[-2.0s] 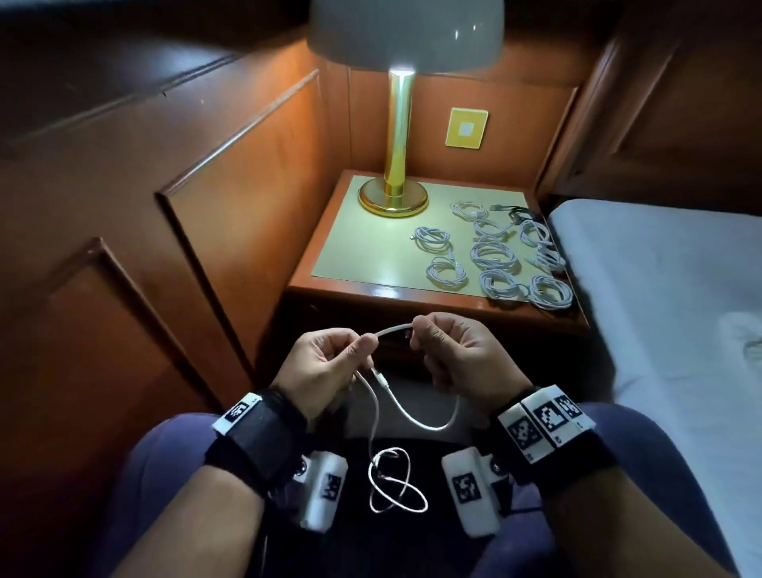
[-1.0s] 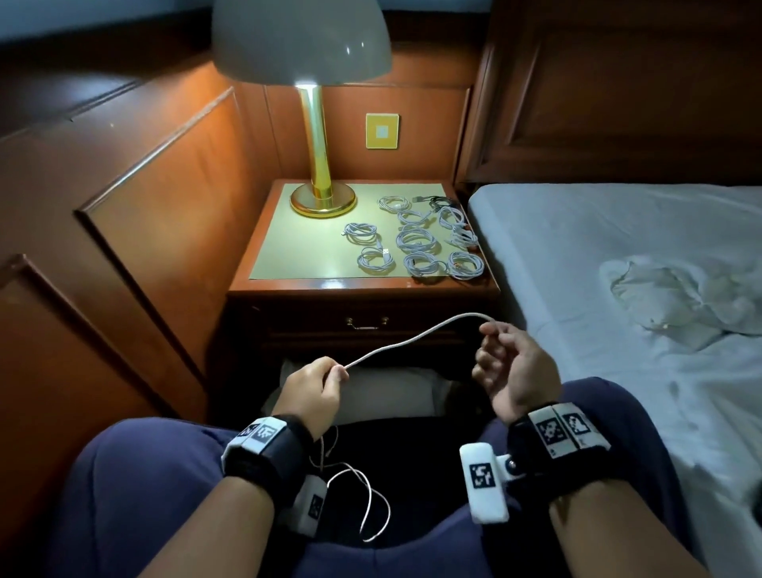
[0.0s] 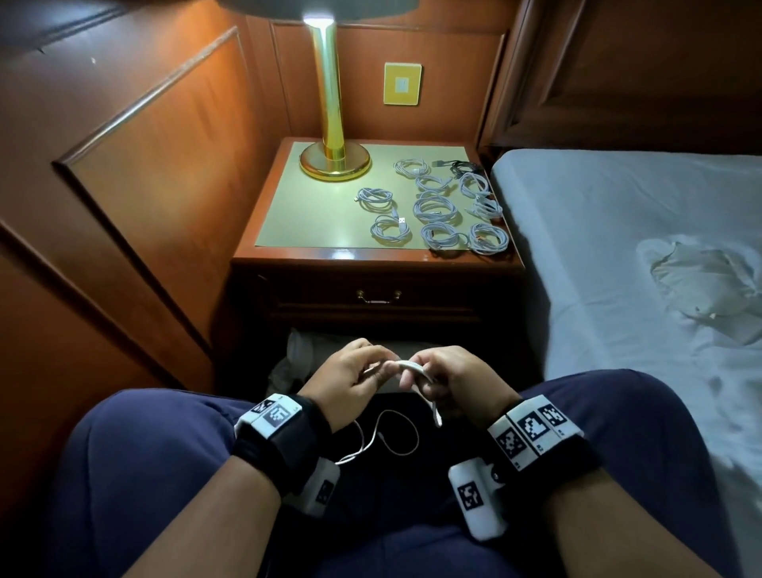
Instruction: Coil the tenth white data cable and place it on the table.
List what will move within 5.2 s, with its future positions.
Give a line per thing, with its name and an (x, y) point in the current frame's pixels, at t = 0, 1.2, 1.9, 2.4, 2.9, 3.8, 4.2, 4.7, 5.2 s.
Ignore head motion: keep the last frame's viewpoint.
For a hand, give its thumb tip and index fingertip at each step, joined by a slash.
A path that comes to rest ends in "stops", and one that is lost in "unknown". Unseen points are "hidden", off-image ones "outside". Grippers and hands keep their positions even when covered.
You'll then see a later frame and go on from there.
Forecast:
white data cable: (411, 387) (396, 384) (379, 364) (380, 366) (380, 372) (435, 293) (425, 311) (418, 331) (404, 370)
left hand: (396, 363)/(405, 361) (384, 352)/(394, 365) (365, 331)/(374, 336) (366, 330)/(374, 341) (372, 340)/(376, 344) (295, 308)/(296, 310) (368, 357)/(373, 363) (386, 366)/(391, 368) (386, 345)/(393, 338)
right hand: (423, 367)/(402, 386) (410, 368)/(419, 367) (410, 360)/(400, 355) (407, 361)/(401, 364) (404, 370)/(399, 364) (491, 293)/(474, 301) (458, 311)/(441, 320) (425, 337)/(417, 351) (414, 347)/(416, 371)

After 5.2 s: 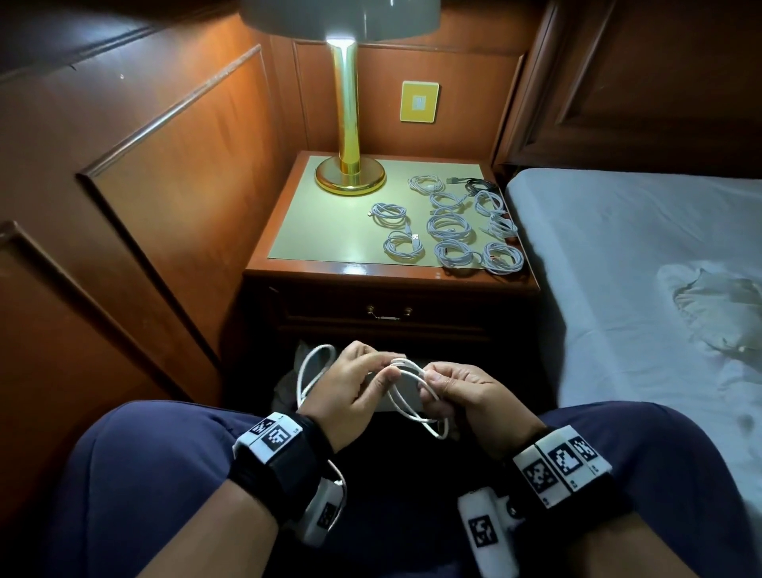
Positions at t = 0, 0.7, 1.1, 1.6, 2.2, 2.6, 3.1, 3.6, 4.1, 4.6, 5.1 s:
white data cable: (414, 396) (453, 344) (483, 326) (440, 342) (417, 382) (422, 403) (430, 394) (437, 380) (502, 338) (499, 338) (439, 376)
left hand: (397, 369)/(403, 360) (368, 342)/(370, 360) (366, 359)/(367, 374) (397, 385)/(380, 406) (406, 375)/(397, 391) (399, 361)/(381, 372) (347, 320)/(353, 333) (396, 379)/(383, 344) (401, 370)/(393, 387) (344, 361)/(343, 366) (411, 356)/(415, 362)
right hand: (426, 372)/(428, 397) (481, 326)/(475, 344) (516, 316)/(496, 328) (456, 339)/(444, 361) (418, 366)/(422, 394) (417, 364)/(438, 406) (428, 363)/(445, 404) (448, 345)/(467, 374) (537, 313)/(543, 342) (526, 312)/(530, 340) (455, 339)/(471, 369)

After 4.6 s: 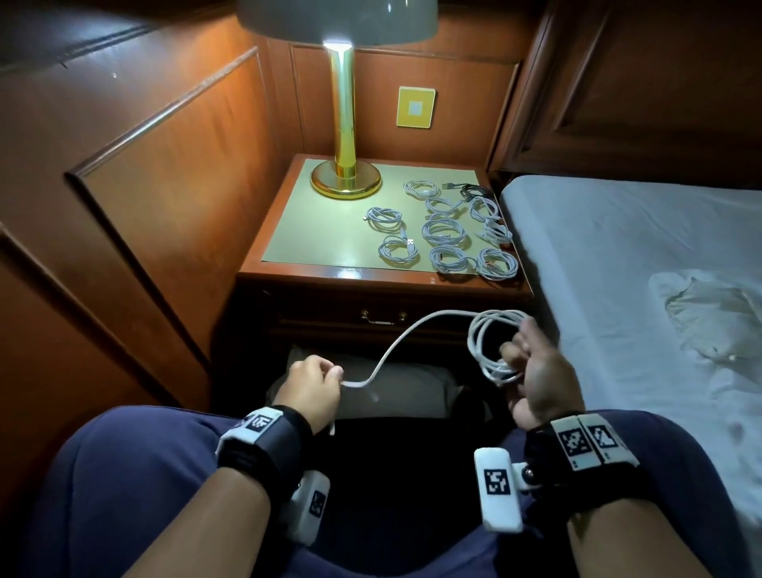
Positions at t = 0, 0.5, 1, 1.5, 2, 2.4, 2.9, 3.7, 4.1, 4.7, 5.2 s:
white data cable: (493, 346) (433, 383) (412, 390) (417, 394) (424, 388) (487, 343) (411, 380) (419, 397) (420, 396) (416, 385) (417, 378)
left hand: (337, 367)/(336, 372) (405, 363)/(409, 369) (394, 365)/(377, 393) (394, 360)/(381, 391) (357, 343)/(363, 329) (345, 347)/(342, 351) (400, 377)/(400, 382) (391, 374)/(397, 375) (413, 385)/(411, 356) (415, 391)/(413, 352) (414, 371)/(423, 390)
right hand: (520, 319)/(524, 348) (449, 346)/(465, 376) (424, 357)/(414, 376) (429, 350)/(444, 384) (438, 346)/(457, 381) (512, 321)/(507, 361) (413, 364)/(408, 393) (426, 347)/(451, 382) (431, 348)/(455, 385) (423, 349)/(408, 392) (426, 343)/(409, 382)

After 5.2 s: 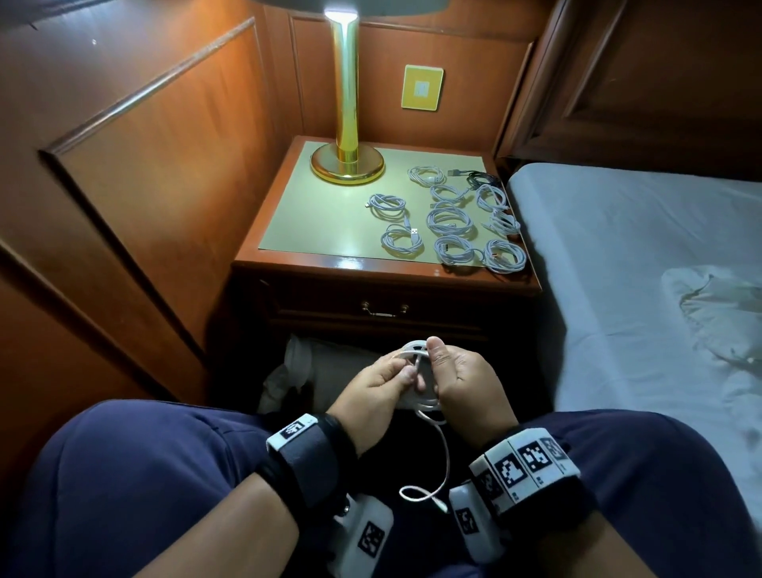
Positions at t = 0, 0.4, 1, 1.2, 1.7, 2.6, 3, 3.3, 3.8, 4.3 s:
white data cable: (421, 377) (461, 350) (495, 334) (460, 340) (416, 378) (420, 386) (419, 388) (419, 389) (448, 331) (443, 257)
left hand: (418, 369)/(427, 389) (375, 328)/(356, 353) (388, 379)/(385, 377) (415, 403)/(419, 411) (387, 348)/(397, 362) (409, 353)/(414, 374) (398, 379)/(398, 378) (398, 384)/(401, 373) (381, 322)/(396, 324) (419, 229)/(428, 231)
right hand: (431, 340)/(413, 380) (485, 315)/(480, 351) (519, 307)/(508, 343) (464, 329)/(451, 344) (423, 351)/(416, 389) (436, 340)/(405, 368) (431, 347)/(417, 385) (433, 341)/(434, 374) (468, 277)/(485, 315) (469, 225)/(480, 251)

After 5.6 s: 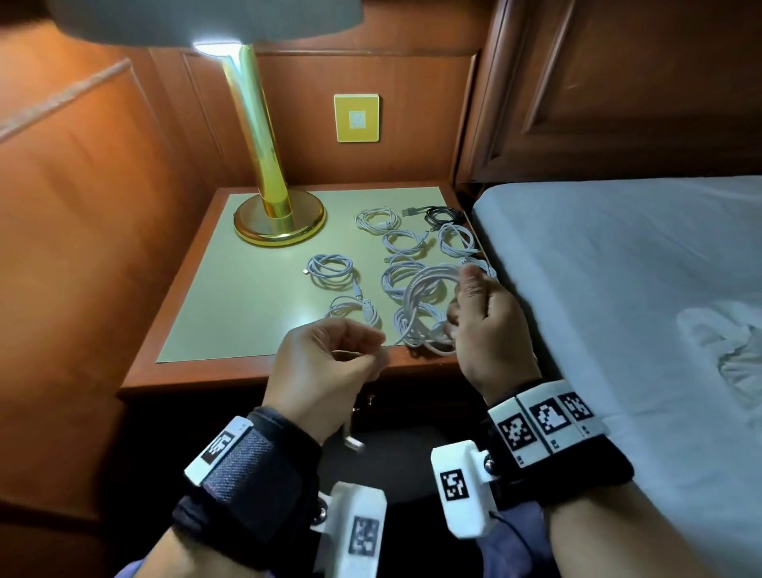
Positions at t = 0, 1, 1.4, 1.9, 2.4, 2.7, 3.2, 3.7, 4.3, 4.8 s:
white data cable: (429, 310) (374, 332) (374, 330) (358, 339) (383, 301) (401, 286) (392, 281) (363, 301) (363, 313) (361, 325)
left hand: (383, 354)/(382, 342) (371, 342)/(363, 324) (365, 326)/(376, 305) (353, 327)/(351, 285) (358, 337)/(344, 304) (362, 335)/(354, 335) (389, 342)/(386, 344) (362, 308)/(363, 314) (351, 322)/(358, 312) (371, 325)/(375, 317)
right hand: (467, 261)/(451, 303) (400, 289)/(396, 330) (404, 291)/(401, 327) (381, 308)/(382, 332) (405, 285)/(400, 306) (430, 272)/(418, 295) (412, 280)/(413, 290) (381, 307)/(381, 326) (380, 312)/(398, 312) (386, 318)/(363, 319)

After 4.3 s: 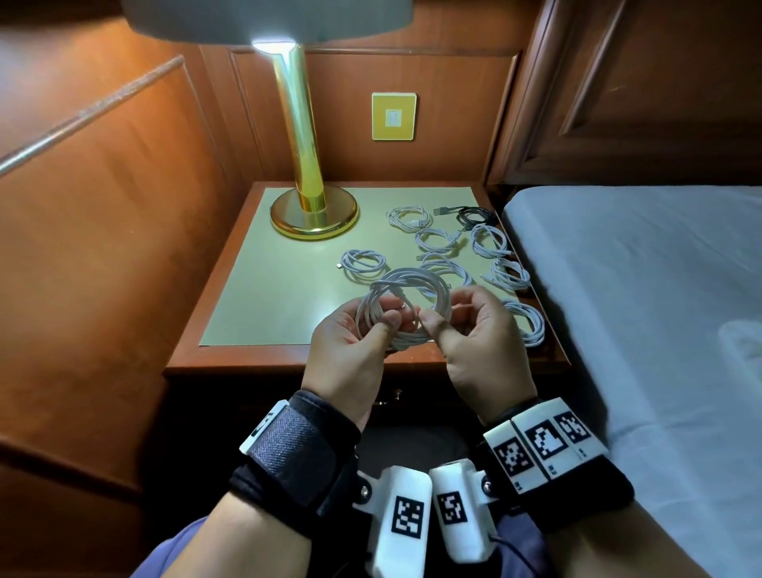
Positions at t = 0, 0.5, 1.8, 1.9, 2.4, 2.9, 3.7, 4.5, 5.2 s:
white data cable: (404, 307) (403, 318) (391, 316) (392, 321) (397, 313) (382, 314) (329, 294) (315, 310) (312, 316)
left hand: (392, 315)/(399, 306) (414, 319)/(417, 311) (393, 316)/(393, 302) (397, 317)/(392, 307) (390, 331)/(381, 317) (368, 321)/(358, 315) (318, 300)/(303, 291) (308, 317)/(289, 313) (396, 394)/(387, 391)
right hand: (421, 307)/(438, 308) (426, 313)/(405, 313) (406, 303)/(431, 296) (398, 310)/(414, 308) (427, 307)/(416, 314) (405, 307)/(402, 312) (385, 323)/(385, 316) (380, 344)/(374, 331) (422, 382)/(423, 371)

